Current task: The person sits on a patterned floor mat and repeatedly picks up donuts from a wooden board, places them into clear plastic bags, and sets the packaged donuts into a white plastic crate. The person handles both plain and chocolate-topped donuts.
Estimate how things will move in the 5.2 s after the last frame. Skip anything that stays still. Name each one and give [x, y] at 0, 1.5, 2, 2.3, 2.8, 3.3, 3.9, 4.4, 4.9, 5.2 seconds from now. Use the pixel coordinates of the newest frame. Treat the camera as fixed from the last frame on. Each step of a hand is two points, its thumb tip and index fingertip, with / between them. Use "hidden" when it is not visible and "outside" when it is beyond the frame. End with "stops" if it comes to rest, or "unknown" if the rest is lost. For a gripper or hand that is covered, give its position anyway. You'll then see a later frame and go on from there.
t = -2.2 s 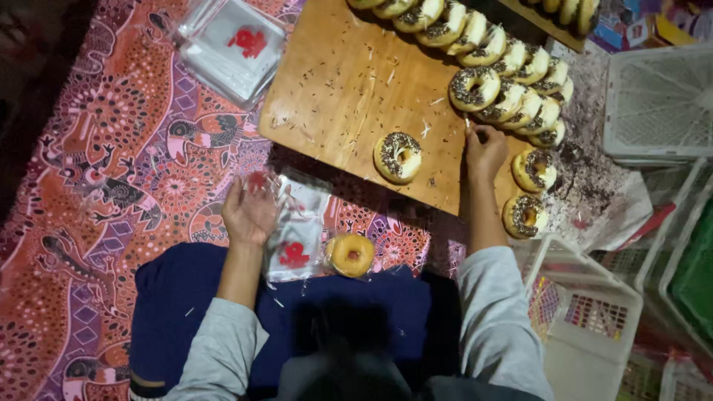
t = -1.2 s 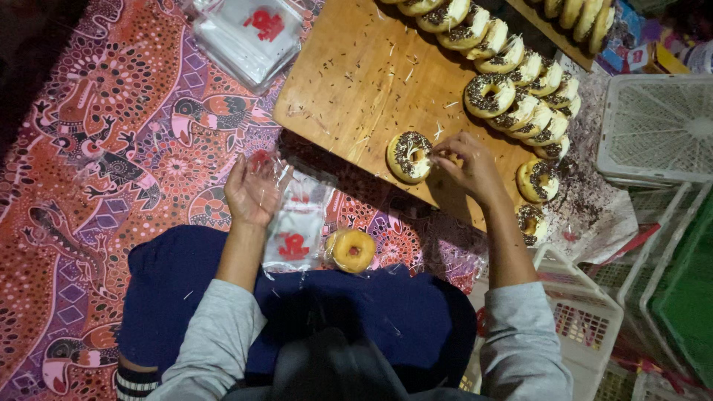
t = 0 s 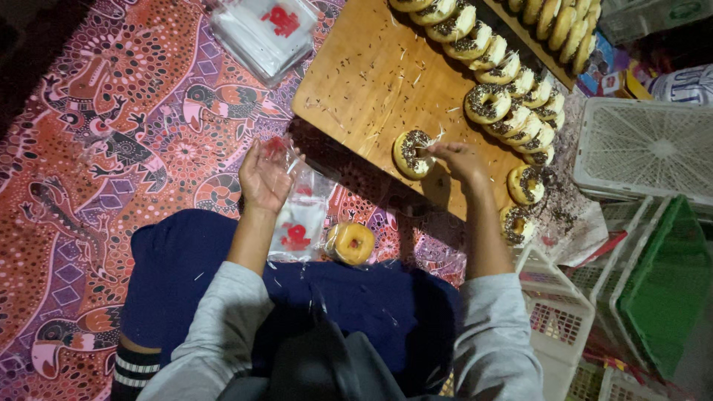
chocolate and cream topped donut: [414, 154] [414, 154] [390, 185] [314, 212] [331, 249] [334, 234] [329, 230] [265, 322] [216, 353] [224, 348]
clear plastic bag with red logo: [277, 159] [273, 158] [280, 156] [295, 175] [280, 201] [332, 236] [324, 255] [262, 333] [209, 357] [220, 355]
left hand: [255, 142]/[272, 140] [250, 142]/[269, 139] [248, 141]/[271, 138] [267, 179]/[284, 160] [244, 197]/[258, 176] [327, 246]/[345, 216] [329, 358]/[331, 341] [240, 359]/[242, 351] [194, 326]/[202, 316] [209, 336]/[210, 326]
right hand: [433, 150]/[431, 150] [435, 161]/[453, 152] [377, 204]/[403, 177] [307, 238]/[334, 203] [321, 282]/[351, 245] [334, 282]/[360, 243] [324, 270]/[353, 234] [285, 321]/[283, 306] [217, 366]/[199, 358] [235, 322]/[218, 303]

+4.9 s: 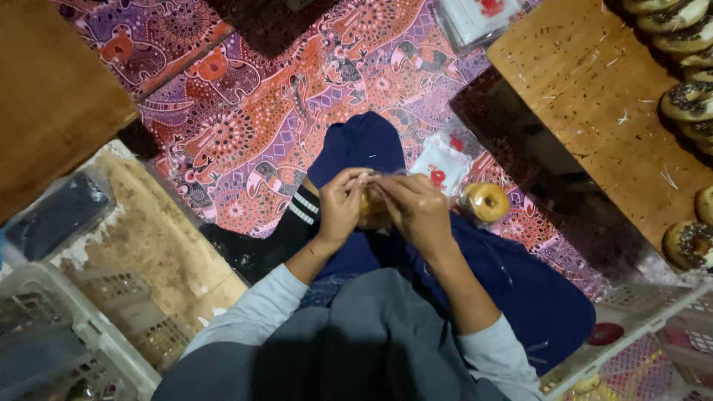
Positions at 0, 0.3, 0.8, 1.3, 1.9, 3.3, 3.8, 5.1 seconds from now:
chocolate and cream topped donut: [373, 205] [375, 210] [362, 209] [392, 206] [371, 214] [423, 188] [485, 188] [496, 206]
bagged donut: [487, 202] [487, 202] [487, 202] [487, 202] [487, 202] [483, 200] [522, 202] [380, 221]
clear plastic bag with red logo: [373, 198] [375, 207] [363, 207] [393, 201] [375, 209] [424, 188] [485, 188] [496, 206]
left hand: [365, 180]/[370, 177] [372, 190]/[374, 185] [346, 175]/[339, 158] [351, 188]/[354, 169] [354, 181]/[365, 174] [396, 188]/[392, 192] [462, 192]/[455, 186] [373, 183]/[377, 185]
right hand: [383, 197]/[378, 181] [392, 188]/[389, 164] [394, 213]/[388, 192] [407, 210]/[402, 187] [395, 199]/[393, 190] [476, 202]/[494, 195] [556, 196]/[545, 191] [410, 191]/[398, 190]

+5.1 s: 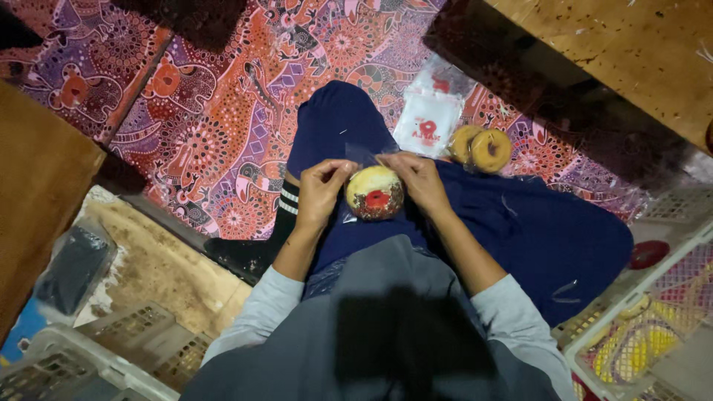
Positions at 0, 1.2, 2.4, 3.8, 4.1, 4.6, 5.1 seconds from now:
chocolate and cream topped donut: [490, 149] hidden hidden [421, 120] [428, 129] hidden hidden
bagged donut: [374, 193] [469, 144] [481, 139] [432, 90] [440, 102] [468, 138] [457, 131]
clear plastic bag with red logo: [490, 149] hidden hidden [432, 117] [438, 126] hidden hidden
left hand: [345, 162]/[352, 162] [457, 140]/[450, 116] [479, 133]/[466, 127] [419, 76]/[431, 68] [433, 87]/[440, 77] [475, 130]/[458, 110] [477, 126]/[477, 115]
right hand: [389, 158]/[378, 159] [502, 132]/[495, 139] [505, 132]/[505, 129] [472, 136]/[474, 129] [557, 133]/[600, 120] [513, 140]/[495, 163] [510, 143]/[491, 134]

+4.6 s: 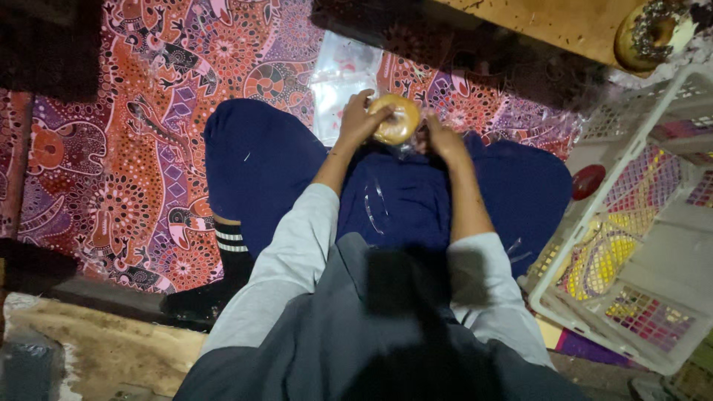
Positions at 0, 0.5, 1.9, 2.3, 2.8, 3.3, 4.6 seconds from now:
bagged donut: [393, 118] [376, 117] [585, 274] stops
clear plastic bag with red logo: [336, 111] [336, 111] hidden [343, 102] [334, 100] [329, 82] [445, 55]
left hand: [390, 113]/[369, 96] [384, 112]/[384, 99] [388, 114]/[391, 99] [328, 80]/[322, 67] [334, 88]/[332, 83] [315, 56]/[305, 32] outside
right hand: [431, 111]/[424, 136] [426, 117]/[408, 111] [618, 264]/[625, 275] [587, 127]/[617, 106] [359, 77]/[380, 51] [357, 62]/[363, 36] [574, 62]/[655, 3]

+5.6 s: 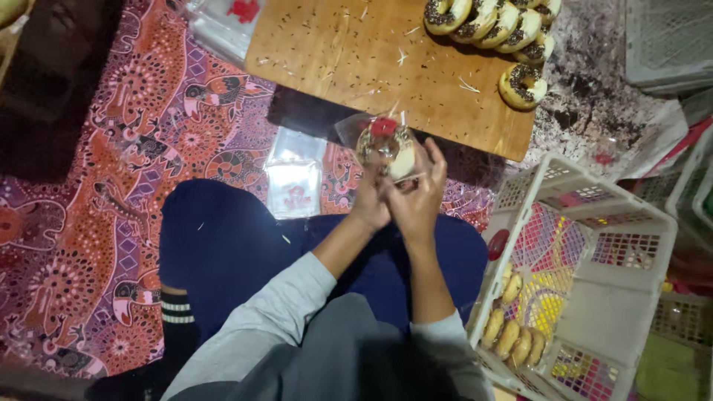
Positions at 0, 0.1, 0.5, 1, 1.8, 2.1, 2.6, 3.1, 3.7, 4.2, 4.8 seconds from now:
chocolate and cream topped donut: [387, 148] [388, 148] [349, 165] [232, 299] [233, 265] [240, 297] [191, 254] [259, 238] [344, 219] stops
clear plastic bag with red logo: [381, 143] [382, 146] [348, 168] [222, 299] [227, 268] [236, 292] [188, 256] [258, 238] [344, 219] stops
clear plastic bag with red logo: [295, 192] [295, 192] [295, 192] [295, 192] [295, 192] [295, 192] [295, 192] [295, 192] [308, 204] [291, 186] [384, 179]
left hand: [369, 152]/[394, 139] [399, 196]/[383, 159] [374, 224]/[375, 206] [222, 267]/[228, 262] [220, 281]/[219, 269] [192, 270]/[220, 259] [182, 278]/[189, 283] [248, 252]/[248, 256] [300, 197]/[301, 187] [289, 165]/[283, 153] [374, 149]/[372, 138]
right hand: [384, 179]/[414, 143] [381, 175]/[413, 138] [373, 184]/[382, 150] [260, 266]/[259, 258] [285, 276]/[276, 245] [274, 256]/[262, 259] [253, 235]/[264, 243] [293, 238]/[303, 220] [340, 180]/[350, 167] [315, 174]/[317, 160] [374, 198]/[376, 177]

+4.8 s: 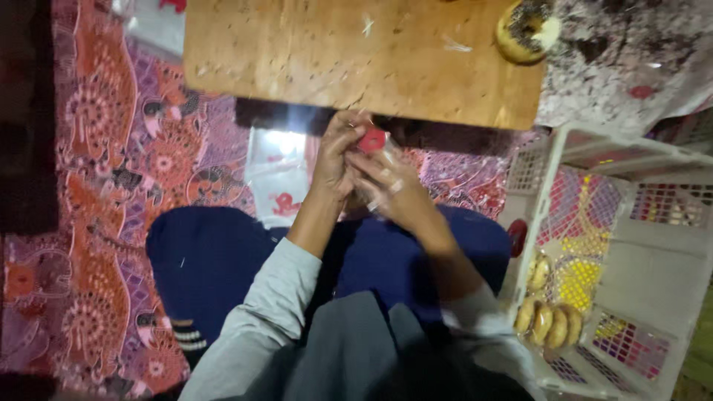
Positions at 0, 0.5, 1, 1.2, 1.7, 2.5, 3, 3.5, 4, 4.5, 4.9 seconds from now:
chocolate and cream topped donut: [527, 31] [510, 41] [359, 139] [356, 122] [318, 156] [250, 301] [262, 301] [247, 266] [262, 296] [253, 279] [289, 237]
clear plastic bag with red logo: [377, 158] [350, 114] [359, 132] [352, 123] [317, 165] [232, 312] [242, 316] [227, 277] [245, 301] [242, 285] [283, 242]
left hand: [359, 127]/[354, 113] [303, 92]/[333, 89] [303, 119]/[330, 91] [351, 137]/[358, 111] [349, 227]/[345, 208] [221, 283]/[225, 271] [237, 288]/[236, 278] [228, 299]/[220, 288] [209, 294]/[223, 286] [226, 298]/[228, 312] [265, 258]/[266, 265]
right hand: [369, 182]/[366, 159] [491, 73]/[534, 21] [352, 168]/[385, 119] [346, 154]/[386, 106] [322, 182]/[335, 136] [241, 290]/[241, 284] [243, 292]/[219, 280] [282, 277]/[271, 252] [256, 258]/[257, 263] [272, 265]/[288, 272] [308, 225]/[310, 220]

